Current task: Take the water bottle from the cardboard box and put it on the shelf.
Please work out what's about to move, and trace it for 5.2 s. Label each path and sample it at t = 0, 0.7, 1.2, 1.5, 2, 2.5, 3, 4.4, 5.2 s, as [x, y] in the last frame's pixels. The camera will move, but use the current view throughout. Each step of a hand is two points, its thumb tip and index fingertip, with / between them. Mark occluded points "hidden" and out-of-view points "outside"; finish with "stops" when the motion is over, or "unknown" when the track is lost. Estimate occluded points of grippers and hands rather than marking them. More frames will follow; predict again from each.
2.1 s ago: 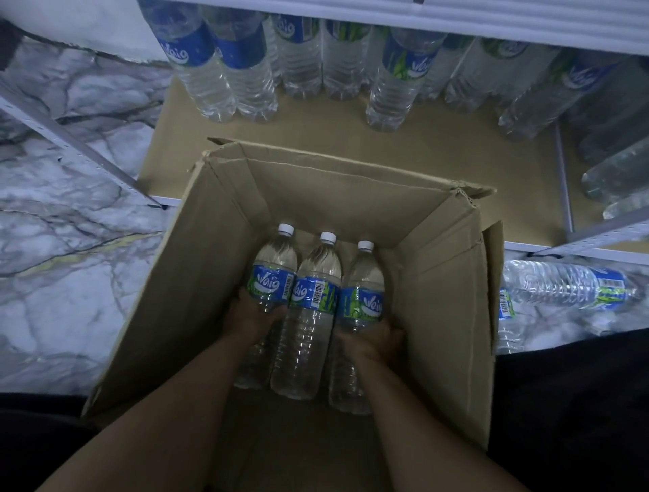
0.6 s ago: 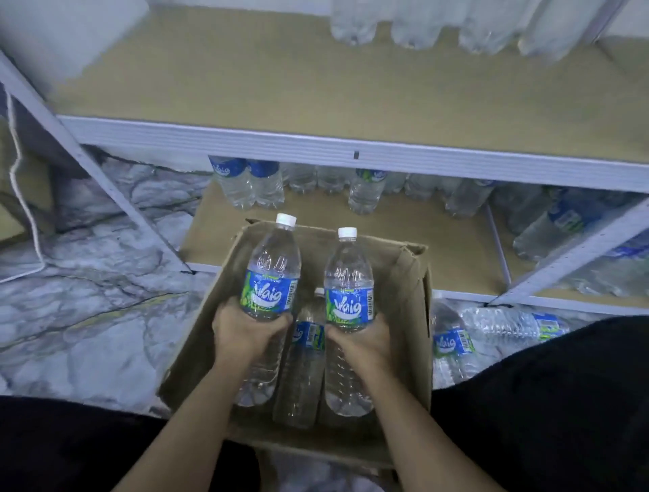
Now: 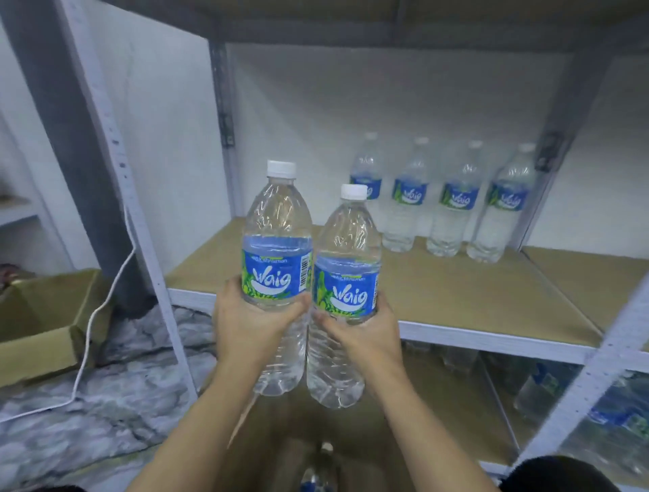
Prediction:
clear water bottle with blue label: [277, 279] [271, 179] [275, 180] [273, 177] [269, 179] [268, 177] [276, 174] [275, 182] [271, 183]
clear water bottle with blue label: [345, 296] [314, 193] stops
left hand: [309, 296]/[266, 280] [296, 200]/[266, 193] [293, 202]/[265, 189] [292, 200]/[263, 186] [287, 200]/[258, 189] [286, 197]/[257, 187] [291, 189]/[266, 180] [289, 197]/[265, 187] [272, 257]/[268, 245]
right hand: [311, 318]/[344, 293] [295, 207]/[317, 192] [302, 197]/[325, 185] [298, 201]/[322, 188] [302, 204]/[324, 188] [309, 241]/[326, 232] [312, 247]/[322, 244] [312, 249]/[324, 246] [318, 255]/[323, 255]

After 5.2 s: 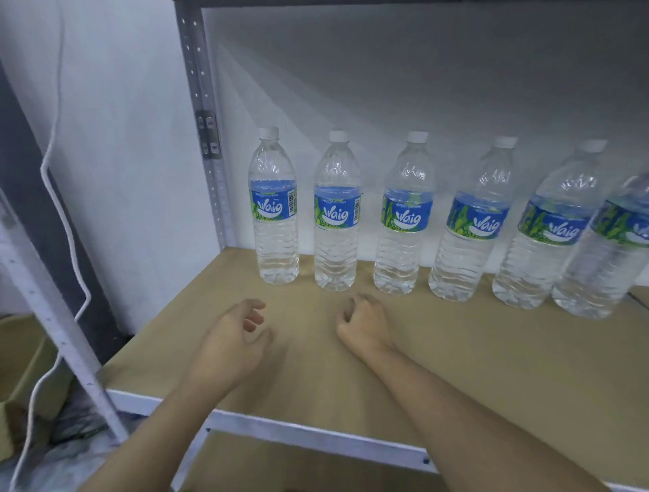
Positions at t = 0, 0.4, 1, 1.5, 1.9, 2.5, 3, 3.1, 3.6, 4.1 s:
clear water bottle with blue label: hidden outside outside outside outside outside outside outside [289, 260] [230, 222]
left hand: [273, 329]/[267, 307] outside outside outside outside outside outside/[225, 469] outside/[219, 418] [230, 304]/[196, 273] [220, 309]/[195, 288]
right hand: [343, 313]/[348, 309] outside/[336, 464] outside outside outside outside outside outside [263, 295]/[320, 237] [224, 249]/[258, 218]

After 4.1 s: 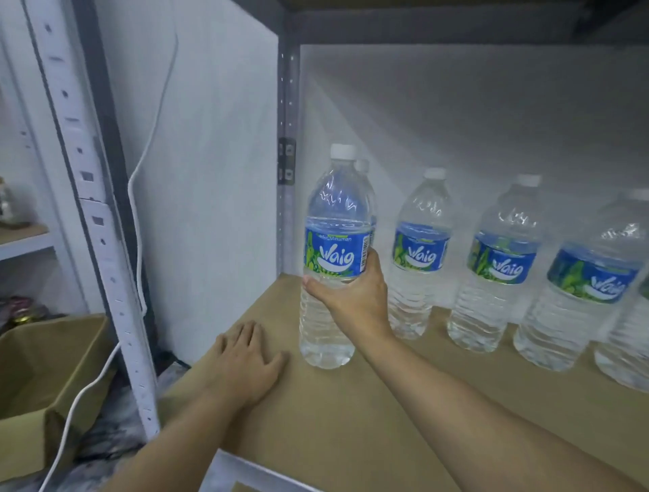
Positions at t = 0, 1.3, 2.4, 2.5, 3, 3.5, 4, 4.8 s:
clear water bottle with blue label: [335, 259] [290, 237] [292, 230] [292, 230] [292, 228] [291, 234] stops
left hand: [283, 346]/[256, 317] [284, 341]/[258, 314] [285, 343]/[258, 315] [285, 342]/[258, 315] [285, 343]/[258, 317] [274, 360]/[274, 351] outside unknown
right hand: [305, 283]/[343, 253] [268, 297]/[310, 271] [268, 288]/[303, 271] [267, 288]/[301, 271] [271, 297]/[304, 287] [351, 360]/[340, 339] outside/[339, 479] unknown

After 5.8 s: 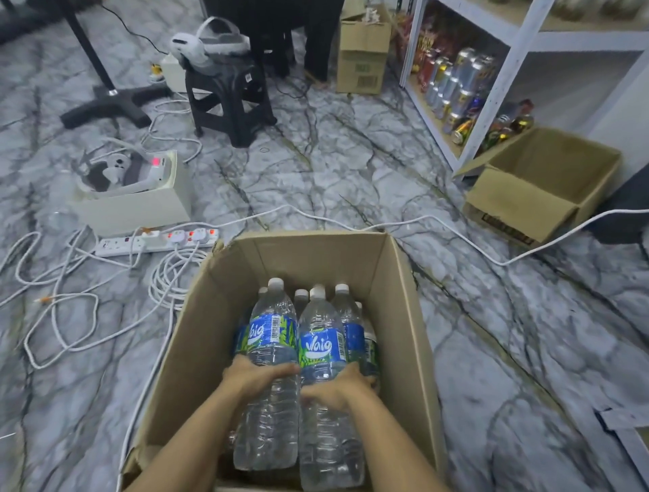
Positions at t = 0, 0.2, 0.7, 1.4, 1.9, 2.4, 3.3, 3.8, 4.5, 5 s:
clear water bottle with blue label: [270, 370] [267, 370] [269, 373] [280, 313] outside hidden hidden hidden hidden hidden
clear water bottle with blue label: [327, 383] [322, 383] [323, 383] [355, 330] hidden hidden hidden hidden hidden hidden
left hand: [299, 368]/[269, 368] [298, 368]/[248, 358] [298, 377]/[264, 370] [319, 339]/[274, 307] outside unknown
right hand: [302, 392]/[359, 361] [294, 387]/[357, 362] [282, 378]/[335, 370] [322, 346]/[359, 315] outside unknown

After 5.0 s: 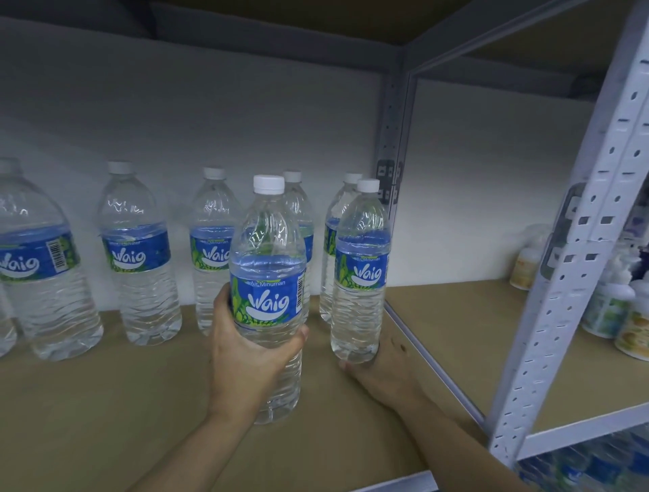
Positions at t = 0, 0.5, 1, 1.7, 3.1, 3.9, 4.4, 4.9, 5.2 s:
clear water bottle with blue label: [269, 299] [293, 273] [298, 273] [299, 274] hidden hidden hidden hidden hidden
left hand: [308, 335]/[253, 283] [328, 300]/[281, 259] [331, 301]/[283, 258] [329, 308]/[283, 268] unknown

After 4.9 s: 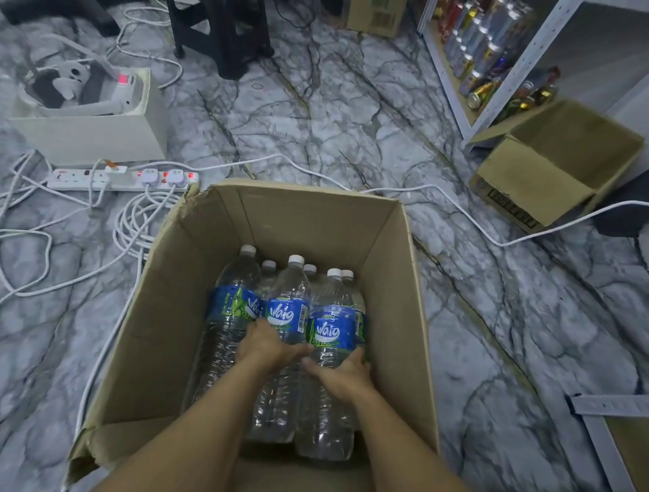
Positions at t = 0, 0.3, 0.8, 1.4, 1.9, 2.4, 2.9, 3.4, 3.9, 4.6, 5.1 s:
clear water bottle with blue label: [283, 347] [282, 348] [287, 348] [258, 321] hidden hidden hidden hidden hidden hidden hidden
clear water bottle with blue label: [331, 362] [330, 362] [336, 353] [339, 303] hidden hidden hidden hidden hidden hidden hidden
left hand: [315, 347]/[262, 322] [314, 347]/[257, 313] [315, 346]/[275, 345] [296, 319]/[248, 297] unknown
right hand: [301, 362]/[364, 343] [299, 369]/[340, 356] [306, 367]/[346, 347] [308, 337]/[352, 294] outside unknown

